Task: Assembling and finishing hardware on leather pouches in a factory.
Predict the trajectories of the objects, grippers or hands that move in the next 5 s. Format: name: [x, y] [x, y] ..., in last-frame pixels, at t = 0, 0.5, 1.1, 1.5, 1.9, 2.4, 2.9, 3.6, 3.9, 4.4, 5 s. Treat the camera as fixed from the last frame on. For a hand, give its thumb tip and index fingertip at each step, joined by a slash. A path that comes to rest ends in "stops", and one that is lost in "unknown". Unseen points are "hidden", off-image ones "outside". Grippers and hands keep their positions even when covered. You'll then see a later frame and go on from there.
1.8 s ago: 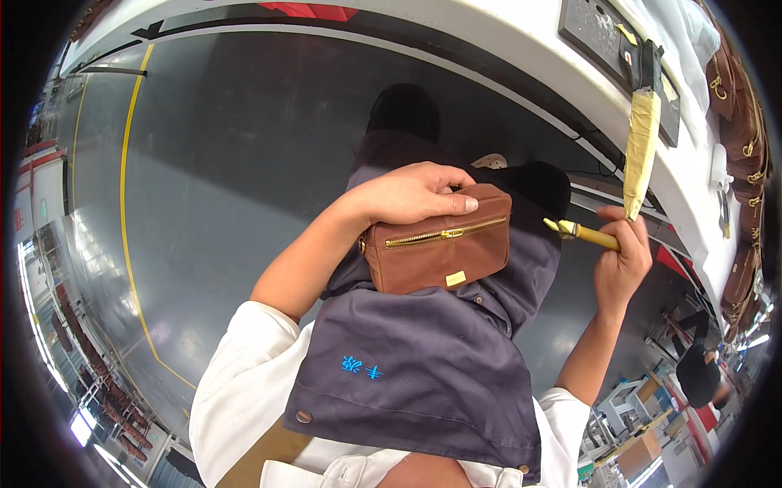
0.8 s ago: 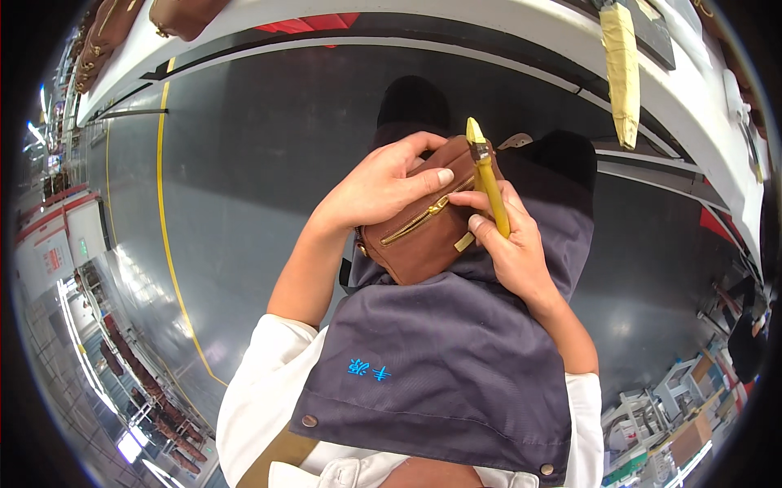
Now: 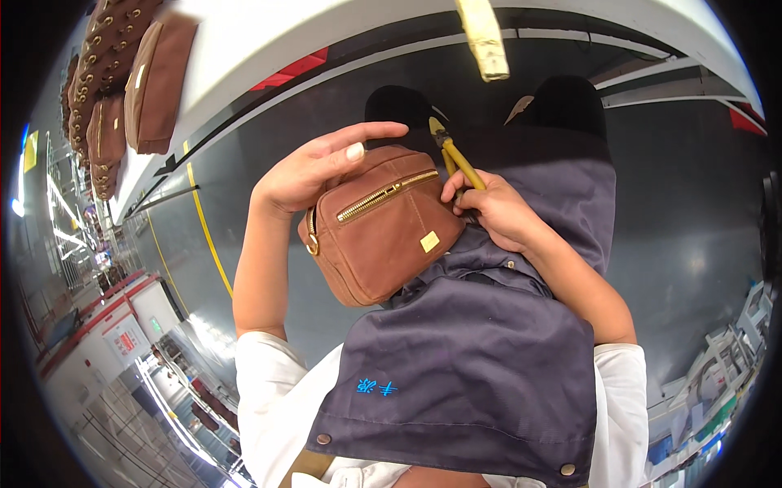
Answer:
brown zippered pouch: [381, 226] [377, 209] [377, 219] [377, 225] [380, 219] [158, 168] [105, 119] [233, 108] [226, 135] [219, 171] [186, 160]
yellow-handled pliers: [457, 156] [453, 157] [448, 157] [447, 160] [453, 157] [468, 149] [501, 156] hidden hidden hidden hidden
left hand: [370, 142]/[403, 130] [399, 130]/[407, 140] [373, 193]/[404, 157] [400, 192]/[402, 154] [390, 184]/[401, 154] [101, 234]/[82, 203] [62, 182]/[47, 177] [258, 225]/[184, 240] [262, 253]/[195, 281] [270, 277]/[198, 320] [201, 248]/[159, 270]
right hand: [455, 201]/[446, 194] [449, 198]/[446, 194] [447, 195]/[445, 193] [447, 196]/[445, 194] [453, 187]/[451, 186] [472, 177]/[466, 177] [521, 193]/[507, 194] [536, 43]/outside [310, 223]/[267, 193] [305, 245]/[275, 264] [329, 141]/[286, 152]

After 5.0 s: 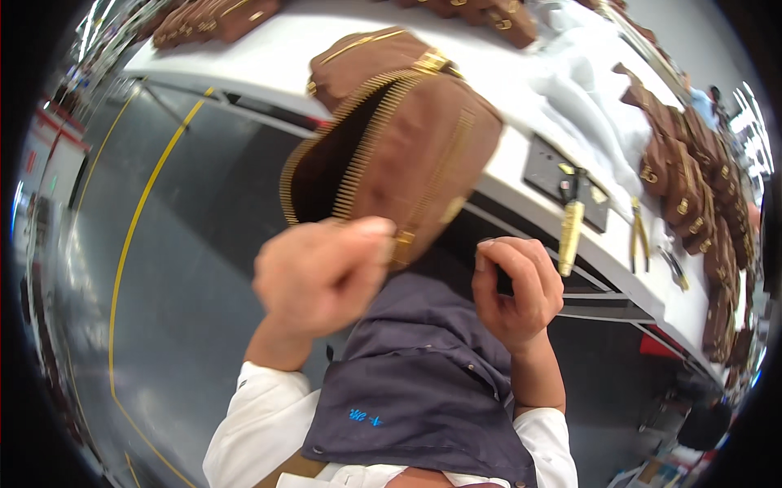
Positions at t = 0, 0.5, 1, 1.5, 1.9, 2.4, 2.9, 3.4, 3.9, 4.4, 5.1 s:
brown zippered pouch: [397, 165] [384, 54] [367, 54] stops
brown zippered pouch: hidden [671, 182] [676, 165] [515, 384] [503, 354] [462, 309] [433, 310] [434, 289] [429, 295] [422, 290] [427, 285]
small gold zipper slider: hidden hidden hidden hidden hidden hidden hidden [561, 146] [592, 144] [582, 215] [584, 217]
left hand: [376, 232]/[370, 215] [356, 13]/[352, 16] [446, 266]/[453, 255] [494, 347]/[506, 316] [487, 330]/[482, 319] [461, 270]/[457, 281] [446, 275]/[444, 281] [444, 283]/[444, 275] [446, 294]/[440, 279] [438, 289]/[436, 276] [444, 287]/[441, 275]
right hand: [488, 249]/[494, 244] [658, 170]/[668, 154] [704, 189]/[701, 185] [569, 372]/[569, 366] [548, 321]/[544, 327] [463, 324]/[462, 304] [515, 313]/[516, 304] [571, 148]/[570, 144] [594, 153]/[591, 149] [585, 223]/[588, 214] [586, 225]/[590, 210]

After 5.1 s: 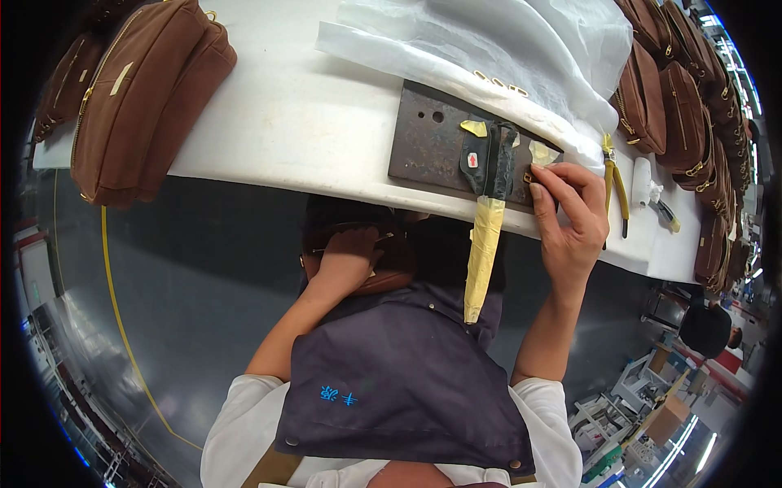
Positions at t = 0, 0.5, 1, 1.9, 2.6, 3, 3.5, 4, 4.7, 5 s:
brown zippered pouch: [360, 256] [371, 258] [383, 260] [381, 286] [447, 302] [448, 297] [441, 280] [445, 277] [447, 283] [444, 290]
hammer with white wrapped head: [654, 195] [654, 195] [654, 195] [654, 195] [654, 195] [654, 195] [654, 195] [656, 187] [578, 297] [544, 310]
small gold zipper slider: [529, 177] [552, 181] [434, 280] [441, 287] [461, 289] [478, 290] [476, 274] [485, 275] [495, 269] [493, 270]
left hand: [380, 254]/[373, 241] [392, 255]/[396, 241] [405, 270]/[417, 255] [434, 296]/[428, 287] [451, 334]/[457, 332] [472, 277]/[466, 266] [445, 310]/[485, 294] [452, 308]/[492, 294] [456, 304]/[498, 292] [460, 311]/[493, 297]
right hand: [534, 187]/[539, 168] [553, 195]/[559, 190] [439, 283]/[438, 275] [444, 273]/[446, 250] [489, 294]/[497, 290] [492, 244]/[497, 235] [570, 228]/[566, 211] [659, 222]/[660, 222] [574, 344]/[592, 316] [561, 343]/[571, 321]

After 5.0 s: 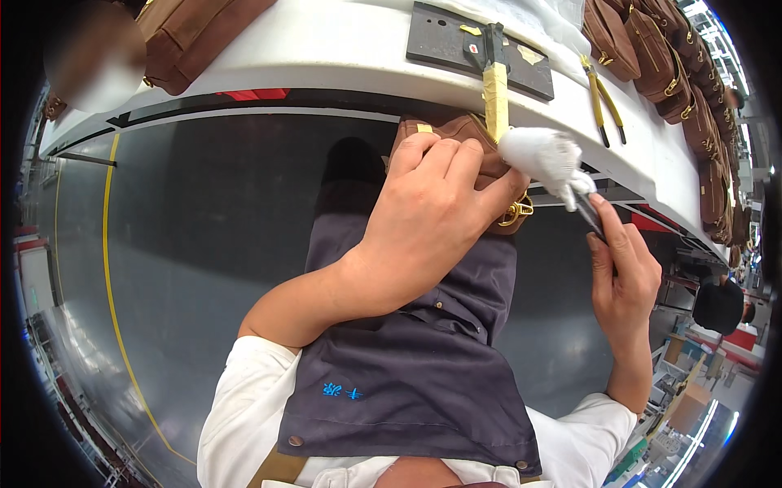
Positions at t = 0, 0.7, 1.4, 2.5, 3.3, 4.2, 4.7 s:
brown zippered pouch: [462, 171] [459, 171] [459, 163] [463, 226] [465, 225] [438, 239] [414, 256]
hammer with white wrapped head: [568, 185] [581, 180] [651, 127] [643, 118] stops
small gold zipper slider: [507, 147] [501, 151] [504, 153] hidden hidden [439, 240] [440, 201]
left hand: [482, 196]/[514, 171] [473, 198]/[516, 170] [476, 198]/[516, 166] [466, 272]/[476, 230] [453, 200]/[452, 204] [435, 200]/[424, 160] [414, 186]/[427, 175]
right hand: [596, 237]/[598, 196] [602, 229]/[610, 191] [653, 171]/[658, 159] [496, 276]/[496, 264] [441, 254]/[448, 257] [470, 211]/[477, 181] [449, 208]/[428, 207]

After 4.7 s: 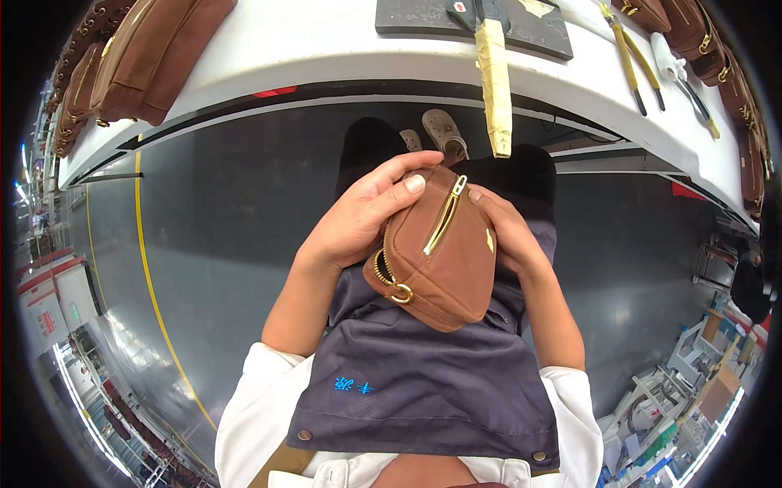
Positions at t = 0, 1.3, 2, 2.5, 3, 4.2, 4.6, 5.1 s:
yellow-handled pliers: [629, 57] [686, 111] [500, 249] [501, 251] [498, 248] [495, 250] [497, 251] [499, 239]
brown zippered pouch: [434, 248] [424, 262] [435, 280] [435, 280] [435, 278] [435, 277] stops
small gold zipper slider: [459, 185] [437, 240] [459, 266] [460, 267] [461, 265] [462, 265] [464, 263] [461, 253]
left hand: [421, 178]/[440, 159] [430, 245]/[445, 226] [434, 284]/[481, 223] [436, 285]/[483, 225] [436, 282]/[480, 225] [436, 278]/[480, 230] [437, 277]/[480, 231] [440, 273]/[475, 226]
right hand: [472, 190]/[451, 188] [670, 169]/[656, 154] [552, 235]/[539, 215] [554, 236]/[536, 214] [550, 235]/[537, 216] [547, 242]/[541, 224] [550, 251]/[547, 232] [548, 230]/[549, 217]

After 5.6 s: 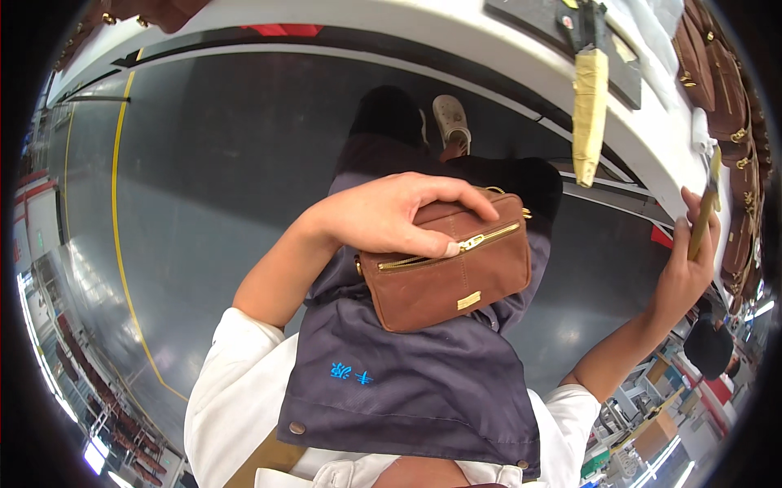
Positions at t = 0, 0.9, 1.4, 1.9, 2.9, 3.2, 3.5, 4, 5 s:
yellow-handled pliers: [706, 205] [680, 145] stops
brown zippered pouch: [446, 262] [455, 213] [450, 206] [449, 200] [448, 194] [446, 190] [441, 182] [450, 190] [444, 201]
small gold zipper slider: [470, 243] [472, 223] [456, 231] [457, 225] [462, 212] [457, 222] [454, 219] [504, 190] [431, 231]
left hand: [454, 253]/[489, 222] [440, 226]/[477, 185] [434, 219]/[468, 182] [435, 214]/[466, 179] [436, 212]/[466, 177] [437, 213]/[467, 178] [440, 219]/[471, 185] [445, 241]/[486, 210] [437, 198]/[447, 162]
right hand: [684, 218]/[687, 194] [500, 224]/[498, 208] [485, 238]/[487, 228] [448, 243]/[475, 208] [475, 217]/[480, 202] [458, 229]/[473, 222] [461, 222]/[469, 217] [500, 194]/[509, 195] [434, 236]/[446, 240]

